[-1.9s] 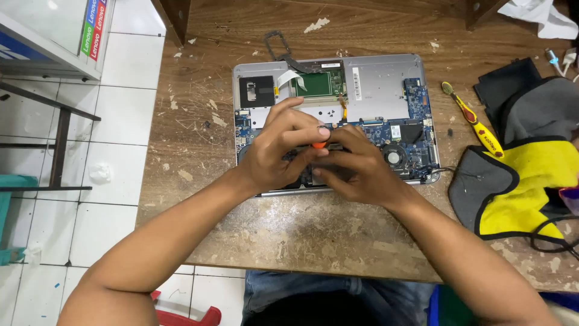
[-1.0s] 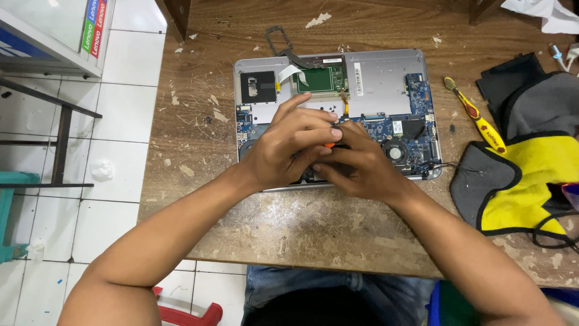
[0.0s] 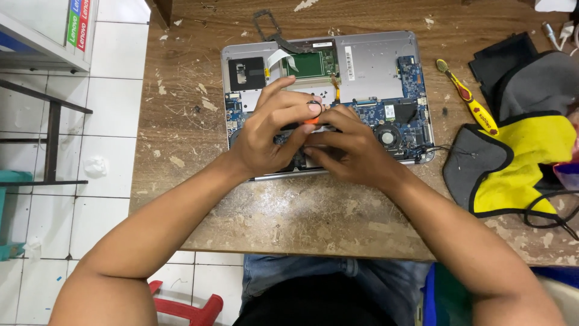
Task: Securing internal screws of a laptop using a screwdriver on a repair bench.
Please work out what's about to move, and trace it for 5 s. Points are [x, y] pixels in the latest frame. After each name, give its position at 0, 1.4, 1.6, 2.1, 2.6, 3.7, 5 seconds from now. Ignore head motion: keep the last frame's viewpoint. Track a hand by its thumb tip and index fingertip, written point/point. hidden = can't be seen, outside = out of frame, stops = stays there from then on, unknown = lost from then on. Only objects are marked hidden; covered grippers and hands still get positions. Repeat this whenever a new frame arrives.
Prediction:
orange and black screwdriver: [311, 120] [303, 128] [302, 130] [306, 128] [302, 131] [302, 129] [305, 125]
left hand: [313, 127]/[318, 109] [321, 133]/[312, 118] [324, 136]/[306, 123] [317, 132]/[313, 119] [325, 141]/[308, 123] [320, 137]/[308, 120] [315, 129]/[311, 117]
right hand: [305, 148]/[303, 144] [305, 145]/[305, 145] [305, 146]/[307, 144] [305, 146]/[307, 146] [304, 149]/[307, 149] [303, 148]/[307, 148] [332, 112]/[320, 116]

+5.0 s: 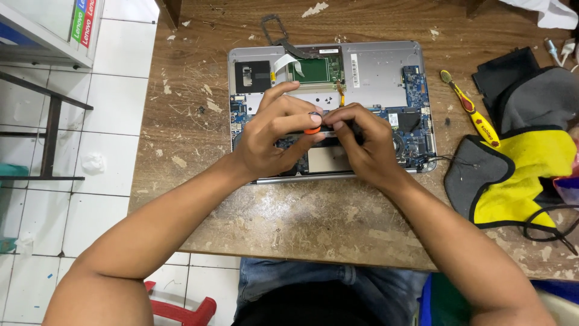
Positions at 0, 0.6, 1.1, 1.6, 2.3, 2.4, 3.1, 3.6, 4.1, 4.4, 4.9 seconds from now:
orange and black screwdriver: [312, 130] [310, 129] [310, 129] [310, 124] [295, 110] [296, 111] [297, 115] [289, 114] [295, 109] [288, 117] [285, 119]
left hand: [321, 135]/[319, 122] [323, 134]/[318, 120] [324, 135]/[318, 119] [318, 132]/[314, 114] [298, 112]/[262, 103] [299, 113]/[262, 105] [308, 119]/[290, 113] [312, 122]/[321, 117] [309, 113]/[317, 86] [293, 123]/[302, 109] [290, 127]/[292, 117]
right hand: [338, 118]/[326, 122] [334, 121]/[328, 117] [332, 122]/[326, 120] [333, 122]/[327, 120] [325, 125]/[327, 118] [329, 121]/[328, 118] [347, 103]/[339, 101] [346, 101]/[337, 100] [325, 140]/[326, 125] stops

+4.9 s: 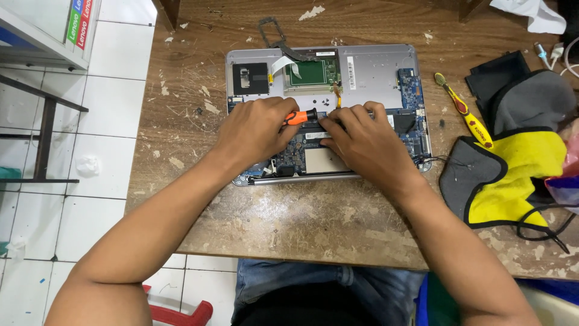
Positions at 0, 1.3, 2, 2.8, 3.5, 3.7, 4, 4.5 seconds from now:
orange and black screwdriver: [284, 120] [278, 129] [278, 126] [274, 120] [286, 131] [292, 131] [295, 132] [297, 132]
black laptop heatsink with heat pipe: [312, 129] [314, 133] [316, 131] [327, 112] [367, 84] [379, 80] [398, 71] [394, 77]
left hand: [289, 128]/[291, 119] [286, 143]/[280, 133] [288, 140]/[284, 130] [300, 120]/[294, 111] [299, 143]/[311, 119] [296, 145]/[309, 126] [297, 136]/[311, 128] [301, 133]/[313, 126]
right hand: [322, 138]/[326, 124] [319, 144]/[322, 125] [321, 143]/[323, 124] [337, 125]/[341, 104] [375, 104]/[381, 80] [383, 101]/[388, 78] [398, 93]/[408, 71] [393, 96]/[406, 80]

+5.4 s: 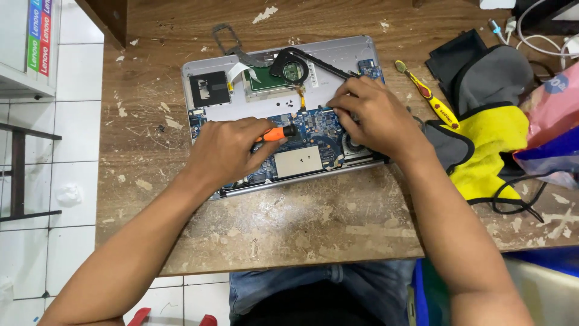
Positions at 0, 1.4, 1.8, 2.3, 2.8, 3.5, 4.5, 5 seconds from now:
orange and black screwdriver: [262, 137] [266, 132] [263, 130] [265, 125] [276, 117] stops
left hand: [280, 138]/[274, 131] [280, 136]/[278, 128] [277, 133]/[266, 136] [266, 132]/[274, 122] [272, 125]/[279, 102] [272, 126]/[280, 108] stops
right hand: [336, 110]/[332, 108] [339, 111]/[338, 112] [339, 113]/[338, 112] [337, 114]/[337, 111] [333, 114]/[335, 111] [317, 142]/[306, 151] [322, 147]/[314, 149] [319, 148]/[314, 150]

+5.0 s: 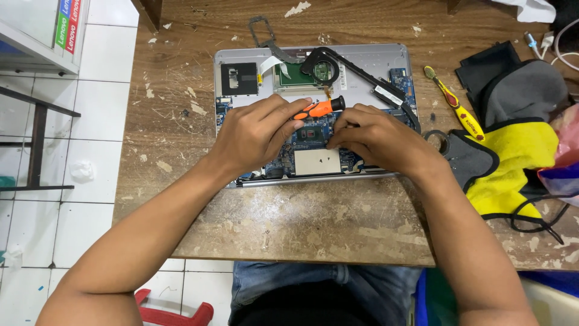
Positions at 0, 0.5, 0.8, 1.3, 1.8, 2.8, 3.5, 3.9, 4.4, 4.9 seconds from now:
orange and black screwdriver: [303, 113] [305, 115] [305, 115] [307, 121] [304, 120] [304, 138] [337, 112] [355, 118] [354, 124] [356, 125]
left hand: [298, 121]/[307, 104] [299, 121]/[309, 105] [300, 123]/[309, 105] [302, 126]/[314, 107] [303, 129]/[314, 110] [306, 141]/[312, 133] [287, 117]/[293, 95] [279, 107]/[290, 108] [253, 125]/[259, 136] [218, 149]/[232, 153]
right hand: [339, 146]/[333, 148] [339, 145]/[332, 147] [338, 145]/[332, 146] [339, 145]/[332, 148] [336, 145]/[331, 143] [322, 147]/[323, 122] [356, 108]/[353, 103] [364, 93]/[371, 112] [361, 97]/[370, 118] [362, 96]/[370, 118]

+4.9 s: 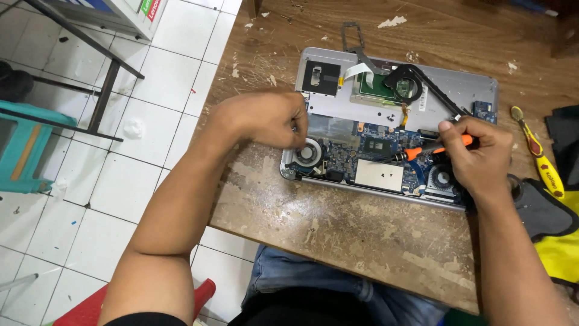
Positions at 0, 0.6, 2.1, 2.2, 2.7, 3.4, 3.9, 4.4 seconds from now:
orange and black screwdriver: [428, 149] [429, 149] [419, 145] [412, 149] [392, 151] [373, 144] [358, 112] [352, 99]
dark metal bracket with rectangular loop: [356, 48] [356, 48] hidden hidden hidden [355, 45] [410, 99] [405, 133]
left hand: [294, 140]/[303, 147] [287, 135]/[293, 143] [381, 154]/[375, 131] [382, 168]/[381, 139] [377, 156]/[384, 148] [345, 147]/[355, 135] [366, 127]/[360, 127] [370, 133]/[356, 124]
right hand: [444, 122]/[445, 145] [442, 123]/[444, 146] [428, 130]/[434, 139] [418, 139]/[423, 141] [409, 151]/[406, 140] [361, 64]/[361, 52] [425, 98]/[426, 103] [425, 148]/[432, 154]

